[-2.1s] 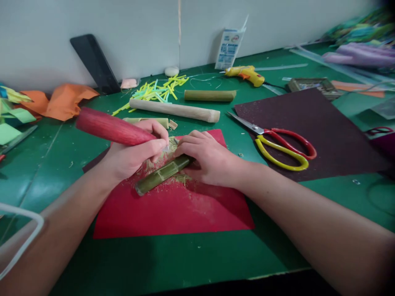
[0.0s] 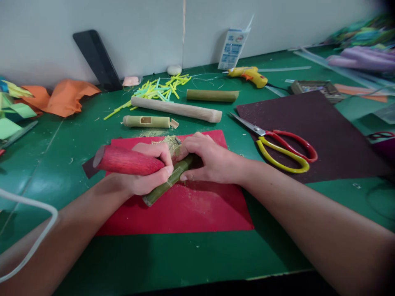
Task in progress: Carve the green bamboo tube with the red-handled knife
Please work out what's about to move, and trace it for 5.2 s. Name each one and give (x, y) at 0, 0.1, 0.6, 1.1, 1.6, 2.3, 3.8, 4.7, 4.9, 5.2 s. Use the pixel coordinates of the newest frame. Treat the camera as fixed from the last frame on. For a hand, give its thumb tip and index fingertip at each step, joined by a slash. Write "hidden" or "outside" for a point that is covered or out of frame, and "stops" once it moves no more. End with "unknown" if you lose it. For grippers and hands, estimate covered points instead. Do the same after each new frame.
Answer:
red-handled carving knife: (136, 163) (133, 163) (126, 170) (122, 166) (137, 166) (142, 162) (126, 168) (121, 165) (122, 168) (123, 169)
left hand: (170, 170)/(166, 174) (171, 171)/(167, 175) (168, 172)/(164, 180) (158, 163)/(161, 168) (169, 162)/(172, 162) (175, 158)/(171, 166) (163, 170)/(163, 178) (160, 163)/(161, 174) (161, 168)/(163, 177) (162, 169)/(164, 179)

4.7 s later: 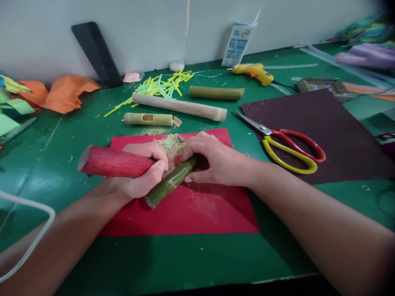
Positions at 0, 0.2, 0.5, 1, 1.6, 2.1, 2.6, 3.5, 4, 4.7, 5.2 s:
red-handled carving knife: (123, 164) (124, 168) (126, 169) (127, 208) (120, 216) (123, 206) (118, 207) (130, 213) (124, 221) (128, 220) (129, 225)
left hand: (164, 163)/(165, 174) (165, 168)/(166, 177) (166, 169)/(168, 179) (158, 201)/(170, 187) (135, 218)/(143, 194) (135, 208)/(135, 191) (132, 206)/(133, 191) (133, 226)/(151, 192) (143, 229)/(154, 196) (139, 220)/(149, 191) (141, 218)/(152, 191)

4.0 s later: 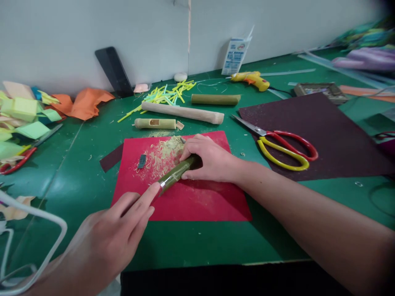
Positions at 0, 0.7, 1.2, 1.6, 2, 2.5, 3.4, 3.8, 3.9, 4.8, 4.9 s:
red-handled carving knife: (136, 203) (139, 203) (139, 208) (140, 203) (143, 197) (145, 198) (149, 200) (150, 199) (151, 198) (152, 191) (152, 190)
left hand: (150, 210)/(160, 185) (147, 205)/(156, 181) (148, 203)/(158, 182) (148, 201)/(157, 180) (149, 200)/(157, 178) (151, 201)/(159, 178) (153, 198)/(164, 178) (155, 199)/(164, 176) (156, 198)/(165, 176) (158, 192)/(164, 174) (158, 191)/(164, 173)

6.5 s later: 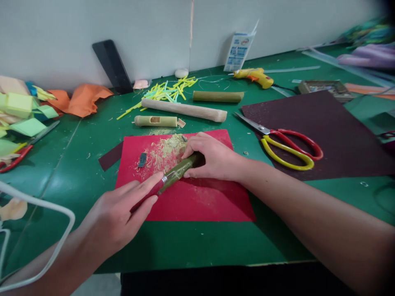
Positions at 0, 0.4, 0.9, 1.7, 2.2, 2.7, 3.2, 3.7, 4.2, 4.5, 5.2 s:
red-handled carving knife: (147, 195) (148, 193) (152, 192) (158, 181) (155, 183) (158, 188) (159, 186) (160, 181) (158, 182) (154, 180) (159, 127)
left hand: (151, 198)/(161, 174) (155, 195)/(164, 173) (157, 193)/(165, 172) (162, 185)/(167, 166) (162, 187)/(168, 167) (162, 188)/(169, 168) (163, 187)/(171, 167) (165, 183)/(172, 164) (164, 183)/(171, 164) (157, 184)/(160, 165) (164, 116)/(168, 128)
right hand: (184, 175)/(186, 162) (184, 175)/(186, 161) (184, 174)/(187, 161) (185, 173)/(187, 161) (185, 174)/(186, 161) (184, 174)/(186, 161) (184, 173)/(186, 161) (185, 174)/(188, 161) (184, 173)/(187, 161) (184, 173)/(186, 162) (180, 170)/(179, 171)

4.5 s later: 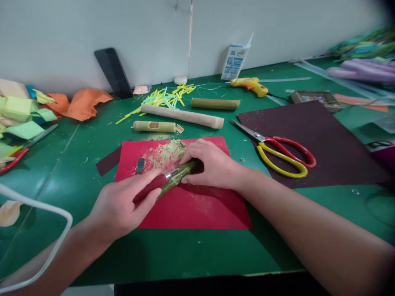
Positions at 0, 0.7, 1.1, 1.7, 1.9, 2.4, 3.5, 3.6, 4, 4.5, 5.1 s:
red-handled carving knife: (152, 186) (158, 134) (165, 142) (152, 138) (143, 133) (139, 132) (143, 148) (143, 150) (145, 152) (143, 156) (143, 158)
left hand: (154, 189)/(158, 170) (163, 123)/(167, 134) (173, 142)/(173, 139) (141, 135)/(152, 130) (146, 136)/(138, 122) (141, 139)/(122, 117) (132, 140)/(120, 114) (131, 140)/(122, 114) (139, 141)/(128, 115) (139, 146)/(127, 116) (140, 147)/(129, 118)
right hand: (182, 179)/(184, 167) (177, 176)/(177, 176) (179, 168)/(185, 173) (185, 152)/(189, 159) (180, 175)/(182, 163) (186, 180)/(182, 171) (186, 177)/(184, 161) (186, 179)/(184, 162) (190, 175)/(181, 167) (186, 176)/(179, 169) (184, 179)/(177, 171)

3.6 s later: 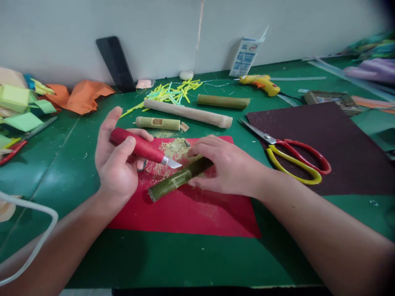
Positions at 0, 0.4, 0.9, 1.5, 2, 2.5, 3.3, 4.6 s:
red-handled carving knife: (146, 149) (148, 152) (146, 157) (147, 159) (159, 149) (170, 143) (232, 129) (241, 150)
dark green bamboo tube: (180, 178) (179, 178) (178, 180) (178, 180) (178, 178) (182, 176) (183, 187) (186, 167)
left hand: (134, 137)/(124, 109) (142, 139)/(131, 110) (142, 145)/(130, 112) (143, 146)/(132, 114) (163, 140)/(150, 106) (192, 146)/(190, 110) (190, 168)/(174, 166) (191, 170)/(188, 167)
right hand: (191, 181)/(188, 163) (194, 177)/(185, 168) (191, 178)/(183, 170) (188, 181)/(181, 172) (193, 180)/(181, 172) (187, 179)/(187, 169) (200, 149)/(200, 148) (199, 149)/(202, 151)

